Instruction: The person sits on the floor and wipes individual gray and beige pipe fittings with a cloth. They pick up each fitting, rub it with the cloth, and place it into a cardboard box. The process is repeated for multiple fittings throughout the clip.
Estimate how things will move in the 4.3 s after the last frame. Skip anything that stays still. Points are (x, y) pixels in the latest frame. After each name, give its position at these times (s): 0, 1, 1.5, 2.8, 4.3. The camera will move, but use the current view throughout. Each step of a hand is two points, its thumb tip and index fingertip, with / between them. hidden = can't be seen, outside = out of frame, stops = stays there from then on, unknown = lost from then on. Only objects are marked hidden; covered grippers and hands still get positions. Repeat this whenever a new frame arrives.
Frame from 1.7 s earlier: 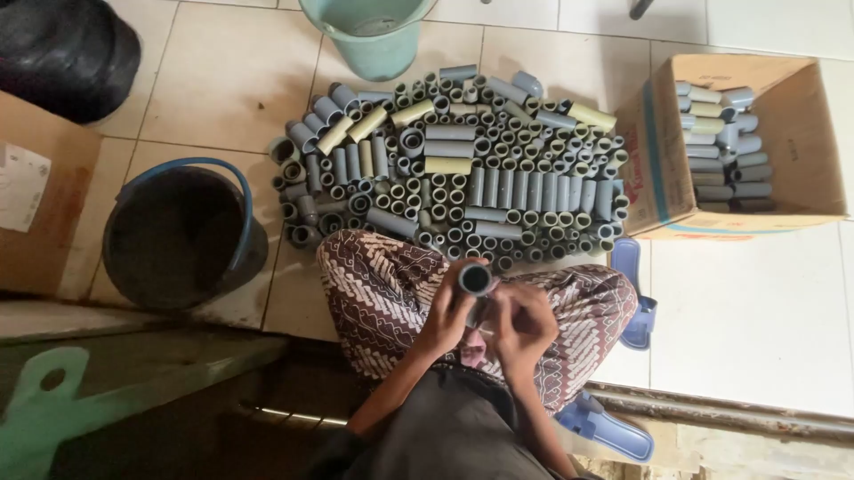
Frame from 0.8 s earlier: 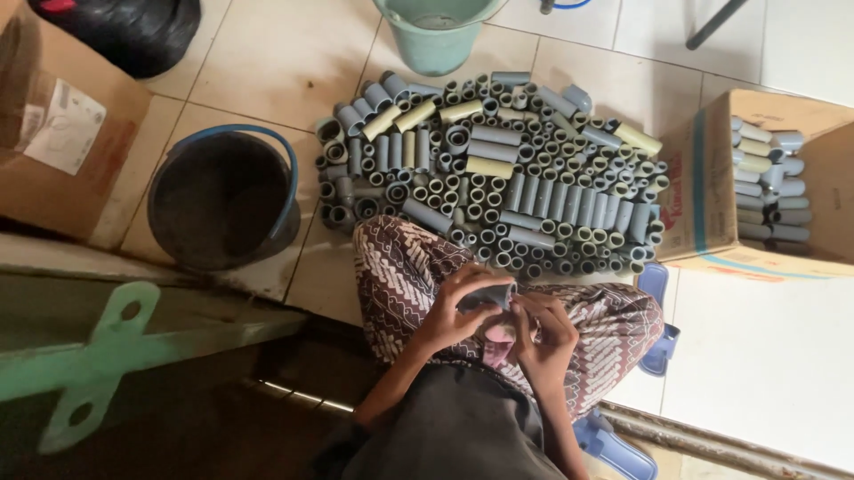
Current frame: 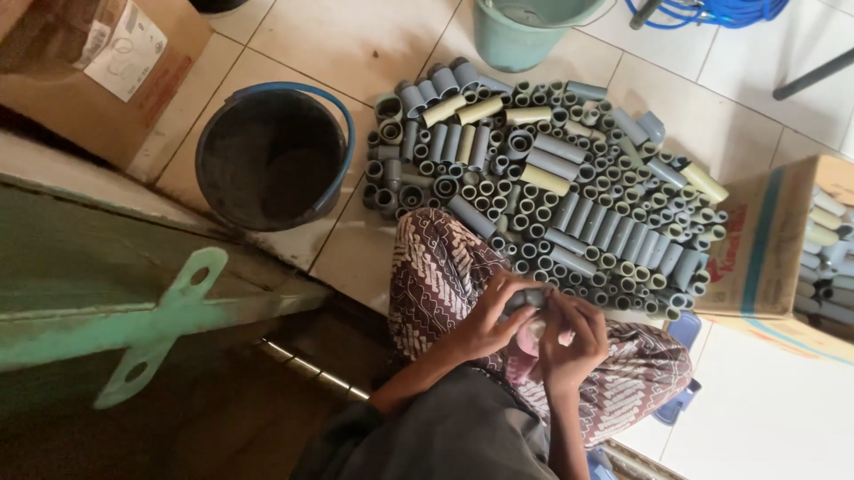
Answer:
gray elbow pipe fitting: (527, 300) (517, 280) (567, 300) (672, 134) (644, 108)
pink and beige cloth: (532, 336) (518, 323) (558, 350) (594, 344) (593, 325)
left hand: (530, 307)/(538, 287) (514, 295)/(516, 274) (556, 311)/(559, 280) (656, 147)/(666, 121) (631, 107)/(642, 108)
right hand: (550, 303)/(557, 295) (524, 299)/(515, 298) (586, 310)/(580, 308) (663, 342)/(656, 339) (648, 327)/(649, 322)

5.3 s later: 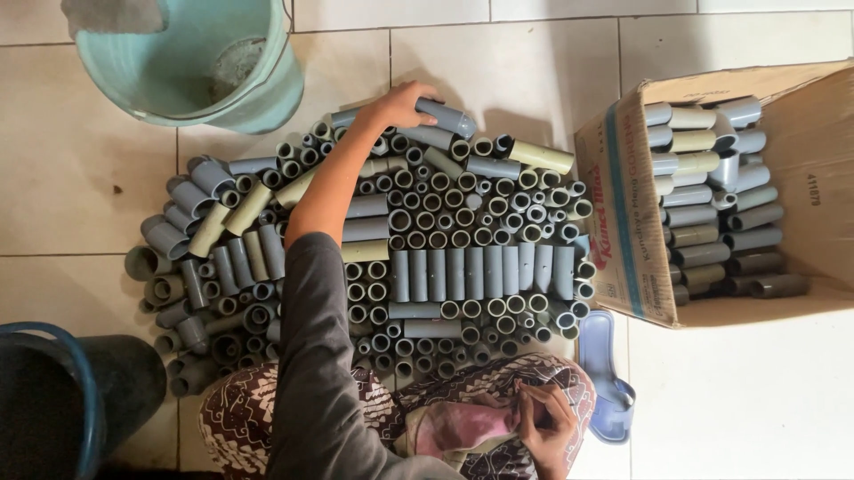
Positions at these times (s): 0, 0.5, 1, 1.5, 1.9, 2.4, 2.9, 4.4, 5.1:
pink and beige cloth: (460, 429) (459, 436) (458, 466) (490, 474) (500, 459) (528, 447) (528, 445) outside outside
greenish beige pipe fitting: (697, 163) (697, 163) (697, 163) (697, 163) (697, 163) (696, 168) (695, 174) outside outside
left hand: (434, 123)/(442, 102) (440, 111)/(443, 87) (473, 232)/(451, 245) (621, 361)/(641, 350) (681, 235)/(710, 214) (705, 162)/(734, 140) (685, 205)/(704, 156) outside outside
right hand: (524, 393)/(521, 387) (522, 398)/(518, 393) (530, 419)/(521, 423) (593, 431)/(590, 430) (585, 408)/(578, 400) (593, 392)/(588, 385) (593, 387)/(589, 381) outside outside

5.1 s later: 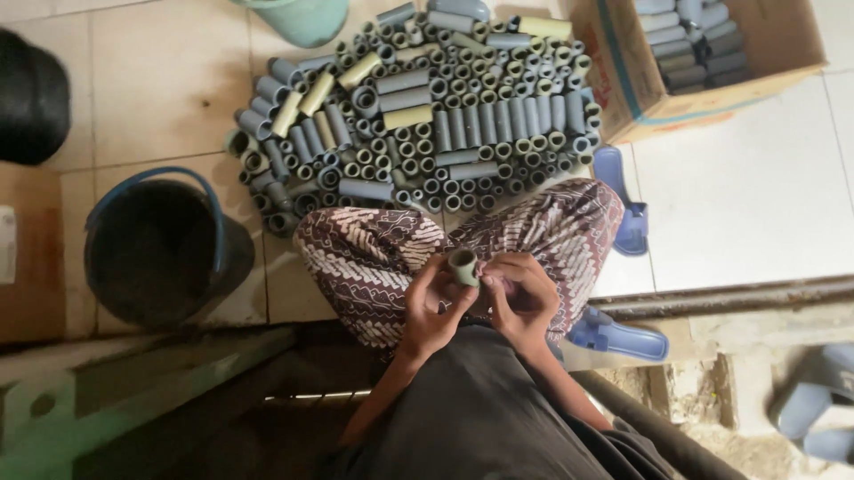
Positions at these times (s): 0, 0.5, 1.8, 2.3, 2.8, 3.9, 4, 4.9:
pink and beige cloth: (480, 283) (474, 297) (481, 283) (478, 265) (476, 260) (478, 250) (478, 254) (461, 265)
greenish beige pipe fitting: (463, 267) (454, 270) (445, 252) (439, 243) (435, 237) (447, 225) (448, 229) (437, 262)
left hand: (483, 287)/(468, 254) (464, 291)/(450, 265) (470, 268)/(452, 234) (461, 259)/(446, 228) (455, 253)/(440, 222) (476, 241)/(456, 216) (477, 243)/(458, 220) (450, 274)/(445, 262)
right hand: (483, 271)/(483, 271) (478, 285)/(476, 285) (481, 256)/(478, 262) (573, 152)/(588, 130) (573, 149)/(580, 136) (467, 256)/(478, 240) (469, 254)/(479, 244) (455, 277)/(459, 271)

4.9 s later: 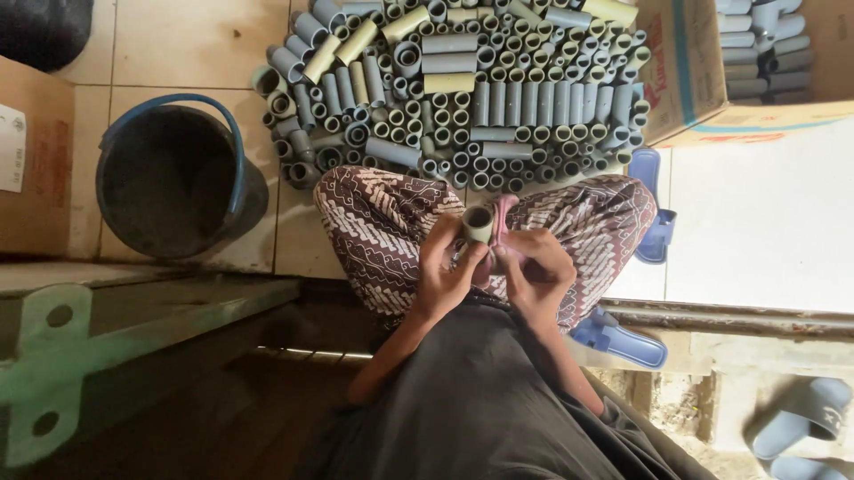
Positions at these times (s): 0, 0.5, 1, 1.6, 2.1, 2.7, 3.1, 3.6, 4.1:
pink and beige cloth: (500, 233) (519, 244) (510, 251) (510, 248) (507, 232) (501, 229) (505, 225) (492, 222) (491, 225)
greenish beige pipe fitting: (476, 227) (503, 220) (502, 215) (503, 212) (499, 198) (498, 191) (502, 186) (480, 182) (482, 192)
left hand: (485, 242)/(482, 229) (518, 248)/(496, 214) (506, 233)/(493, 199) (500, 221)/(499, 197) (496, 208)/(495, 190) (489, 200)/(498, 178) (504, 202)/(505, 177) (484, 192)/(488, 174) (487, 200)/(490, 184)
right hand: (493, 245)/(497, 239) (513, 239)/(516, 214) (514, 224)/(517, 224) (505, 223)/(506, 221) (514, 196)/(515, 203) (502, 200)/(502, 202) (513, 189)/(510, 193) (491, 187)/(490, 188) (497, 185)/(493, 187)

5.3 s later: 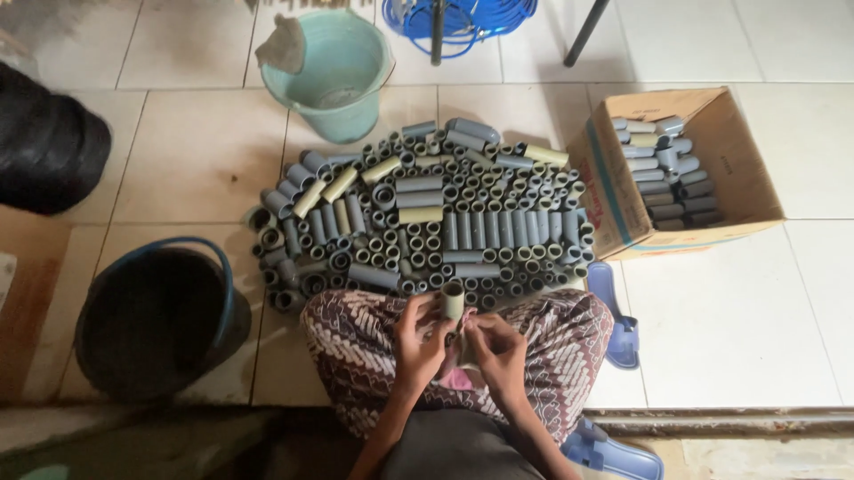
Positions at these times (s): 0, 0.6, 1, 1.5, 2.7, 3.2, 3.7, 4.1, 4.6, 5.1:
pink and beige cloth: (462, 360) (469, 377) (465, 375) (449, 386) (412, 379) (435, 369) (436, 359) (435, 362) (447, 361) (514, 348)
greenish beige pipe fitting: (452, 303) (460, 326) (448, 335) (430, 345) (317, 350) (295, 345) (284, 326) (275, 325) (283, 331) (283, 312)
left hand: (455, 321)/(442, 297) (459, 338)/(452, 326) (459, 348)/(440, 329) (435, 355)/(430, 334) (341, 351)/(314, 341) (306, 338)/(289, 335) (296, 324)/(277, 318) (286, 321)/(274, 324) (292, 323)/(276, 326) (295, 361)/(281, 358)
right hand: (467, 327)/(462, 324) (467, 346)/(465, 352) (462, 344)/(458, 347) (441, 357)/(438, 359) (424, 355)/(423, 366) (455, 342)/(446, 330) (459, 333)/(451, 318) (457, 332)/(450, 321) (470, 328)/(465, 323) (578, 285)/(577, 293)

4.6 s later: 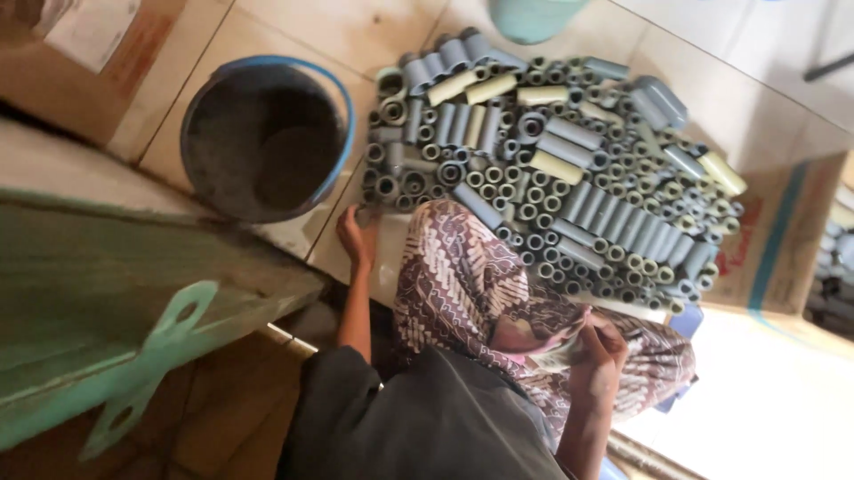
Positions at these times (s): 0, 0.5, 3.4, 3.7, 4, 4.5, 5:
pink and beige cloth: (540, 339) (602, 357) (662, 340) (664, 341) (666, 341) (671, 344) (650, 345)
greenish beige pipe fitting: (367, 213) (375, 195) hidden hidden hidden hidden hidden
light gray pipe fitting: (848, 235) (848, 235) (848, 235) (848, 235) (821, 223) (785, 207) outside
left hand: (377, 209)/(361, 204) (366, 247)/(355, 237) unknown
right hand: (581, 322)/(580, 315) (709, 338)/(704, 345) (714, 322)/(713, 322) (712, 323)/(711, 323) (719, 325)/(713, 324) (725, 323)/(722, 323) (723, 327)/(722, 328)

